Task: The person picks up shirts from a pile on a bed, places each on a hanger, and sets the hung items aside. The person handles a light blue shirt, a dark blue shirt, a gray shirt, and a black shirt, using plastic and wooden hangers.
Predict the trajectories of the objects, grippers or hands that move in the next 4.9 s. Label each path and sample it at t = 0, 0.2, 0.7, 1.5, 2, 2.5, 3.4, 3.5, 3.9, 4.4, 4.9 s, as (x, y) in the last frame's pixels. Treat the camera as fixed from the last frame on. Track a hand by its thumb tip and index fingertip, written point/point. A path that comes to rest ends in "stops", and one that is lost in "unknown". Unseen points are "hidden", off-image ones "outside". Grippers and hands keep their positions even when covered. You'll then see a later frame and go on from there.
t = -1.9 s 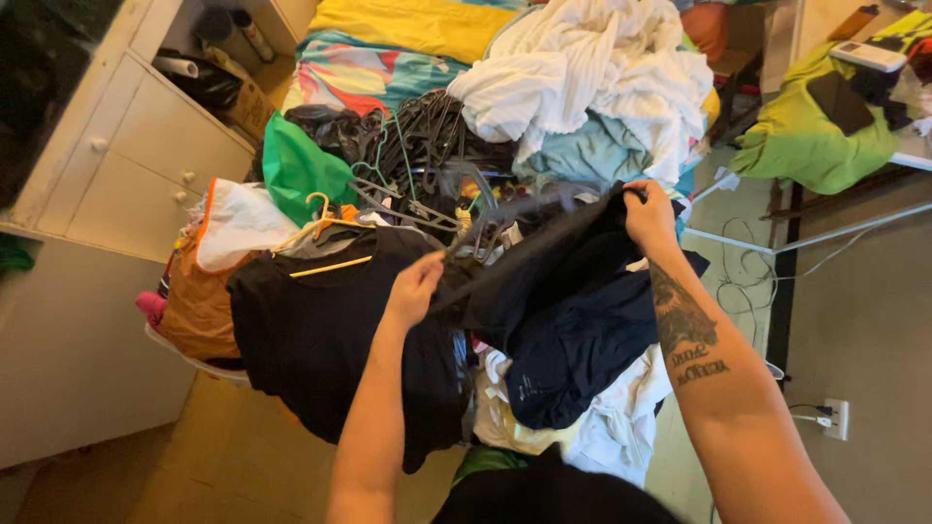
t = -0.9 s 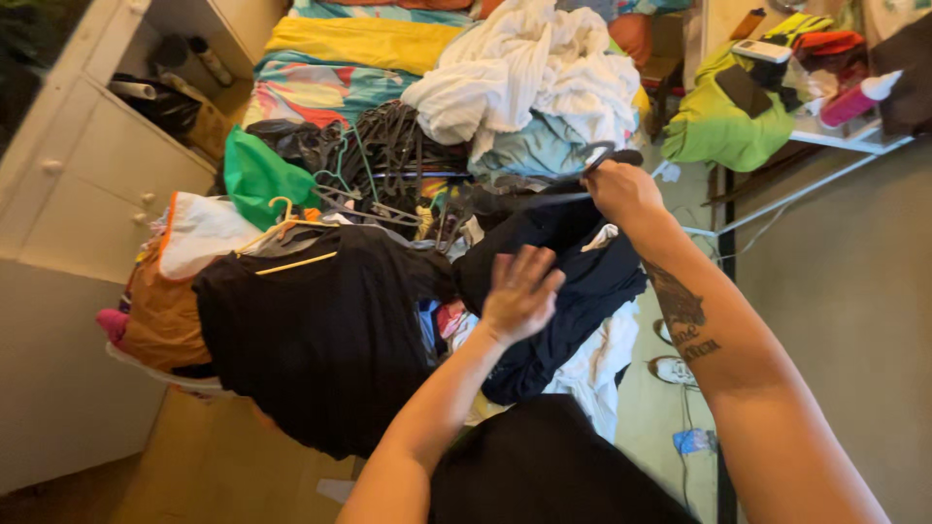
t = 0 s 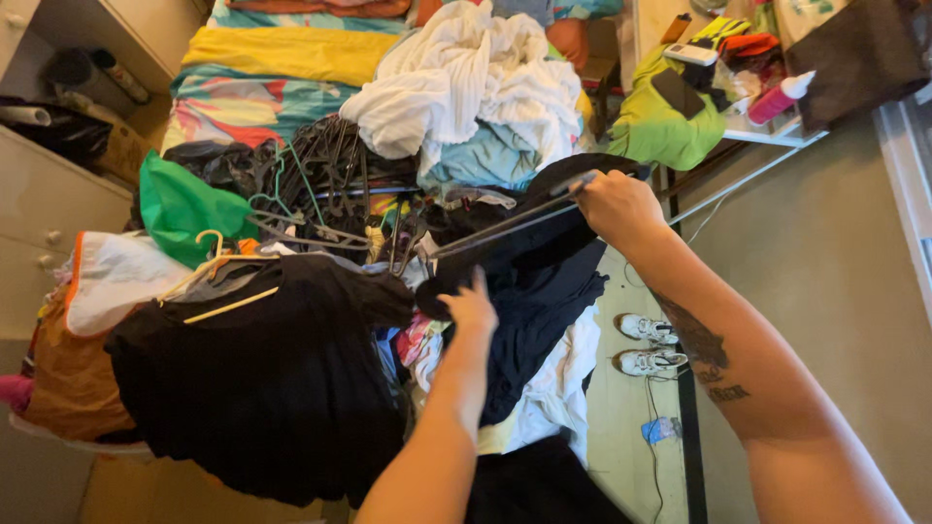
gray plastic hanger: (517, 221) (522, 206) (536, 238) (510, 212) (509, 191) (558, 91) (524, 276) (524, 285) (532, 294) (540, 293) (540, 293)
black garment: (517, 247) (516, 241) (521, 243) (472, 278) (459, 269) (427, 289) (383, 317) (383, 320) (449, 330) (372, 333) (458, 372)
left hand: (485, 300)/(476, 265) (508, 281)/(506, 264) (500, 294)/(497, 289) (411, 249)/(403, 242) (386, 249)/(387, 250) unknown
right hand: (578, 193)/(582, 193) (579, 189)/(582, 192) (580, 201)/(578, 202) (537, 227)/(547, 222) (559, 251)/(561, 219) (683, 117)/(680, 117) (538, 315)/(535, 318) (528, 332)/(529, 332) (468, 324)/(457, 297) (477, 378)/(442, 357) (517, 331)/(489, 298)

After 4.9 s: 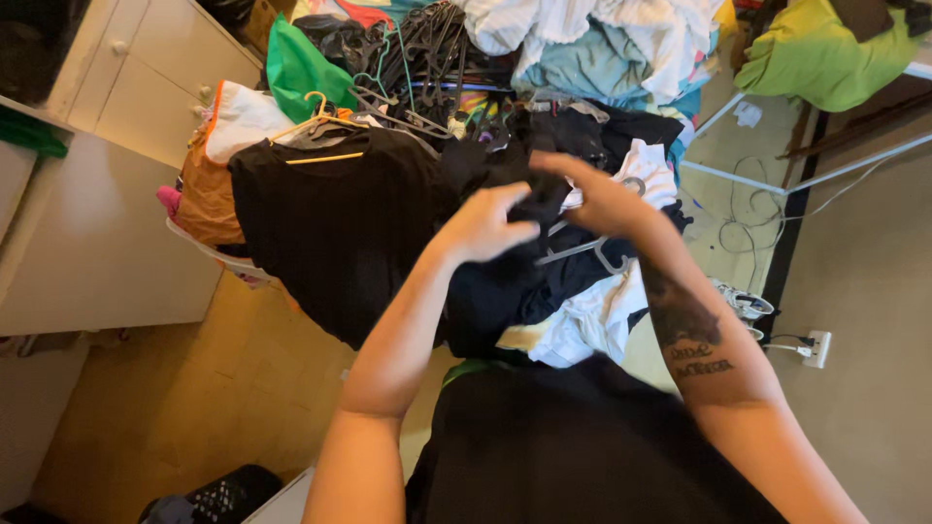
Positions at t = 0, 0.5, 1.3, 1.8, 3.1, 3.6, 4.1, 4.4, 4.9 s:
black garment: (502, 247) (511, 282) (508, 263) (513, 241) (513, 241) (513, 241) (513, 241) (534, 258) (520, 250)
pale yellow plastic hanger: (320, 134) (320, 134) (320, 134) (320, 134) (333, 35) (463, 92) (611, 110) (624, 108) (535, 181)
left hand: (533, 232)/(535, 201) (468, 239)/(483, 217) (435, 223)/(431, 190) (282, 162)/(262, 148) (272, 118)/(246, 93) (443, 108)/(454, 107) (498, 164)/(481, 136) (523, 205)/(539, 203) (502, 181)/(510, 170)
right hand: (566, 211)/(547, 170) (579, 277)/(570, 265) (583, 229)/(584, 212) (390, 190)/(389, 163) (313, 7)/outside (501, 86)/(525, 60) (621, 153)/(615, 162) (639, 152)/(628, 162) (579, 199)/(580, 215)

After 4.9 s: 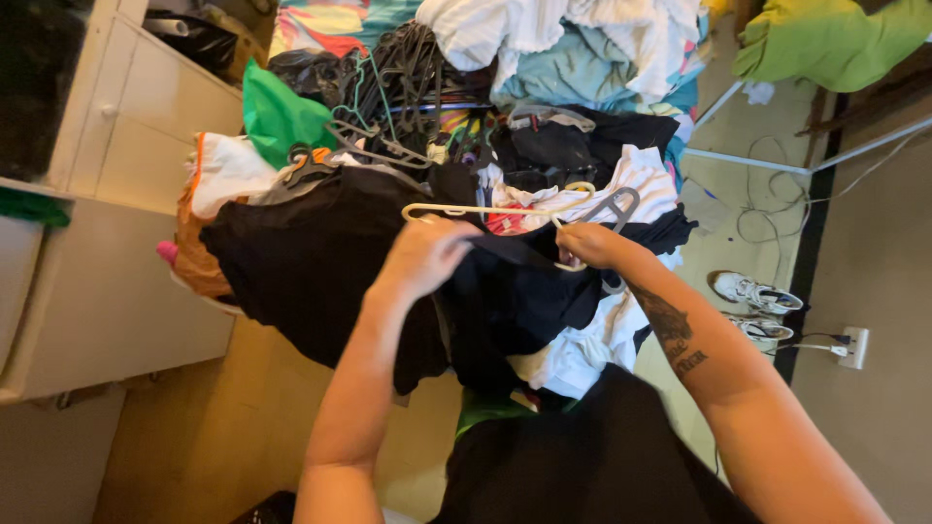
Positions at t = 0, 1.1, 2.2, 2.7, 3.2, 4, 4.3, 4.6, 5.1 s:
black garment: (510, 291) (492, 296) (502, 213) (487, 200) (496, 157) (495, 196) (529, 192) (494, 212) (475, 284)
pale yellow plastic hanger: (517, 218) (495, 200) (517, 115) (563, 114) (695, 47) (610, 136) (594, 97) (601, 133) (565, 207)
left hand: (464, 250)/(472, 237) (438, 261)/(434, 249) (403, 170)/(411, 142) (449, 166)/(457, 145) (414, 79)/(382, 12) (485, 149)/(473, 131) (473, 148)/(463, 125) (473, 164)/(466, 153) (473, 234)/(463, 232)
right hand: (562, 238)/(566, 254) (518, 245)/(534, 214) (650, 218)/(669, 196) (616, 165)/(622, 139) (690, 118)/(716, 123) (617, 153)/(608, 133) (658, 90)/(655, 106) (649, 94)/(636, 113) (600, 187)/(595, 195)

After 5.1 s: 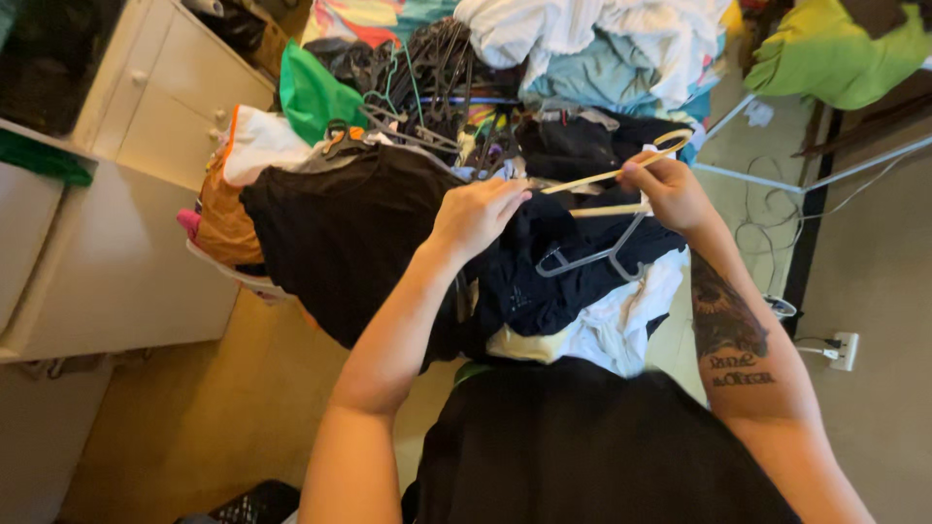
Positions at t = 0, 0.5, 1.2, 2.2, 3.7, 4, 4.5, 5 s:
black garment: (517, 247) (523, 235) (547, 235) (535, 275) (548, 268) (571, 258) (572, 263) (562, 228)
pale yellow plastic hanger: (597, 189) (624, 200) (525, 205) (546, 245) (488, 239) stops
left hand: (524, 195)/(513, 193) (524, 254)/(523, 252) (513, 219)/(503, 220) (513, 248)/(510, 233) (527, 262)/(530, 230) (540, 280)/(550, 249) (540, 293)/(546, 262) (542, 296)/(544, 267)
right hand: (637, 167)/(630, 176) (630, 202)/(630, 217) (542, 242)/(541, 226) (542, 210)/(540, 209) (587, 246)/(598, 241) (607, 242)/(618, 235) (601, 251)/(601, 248) (596, 234)/(602, 222)

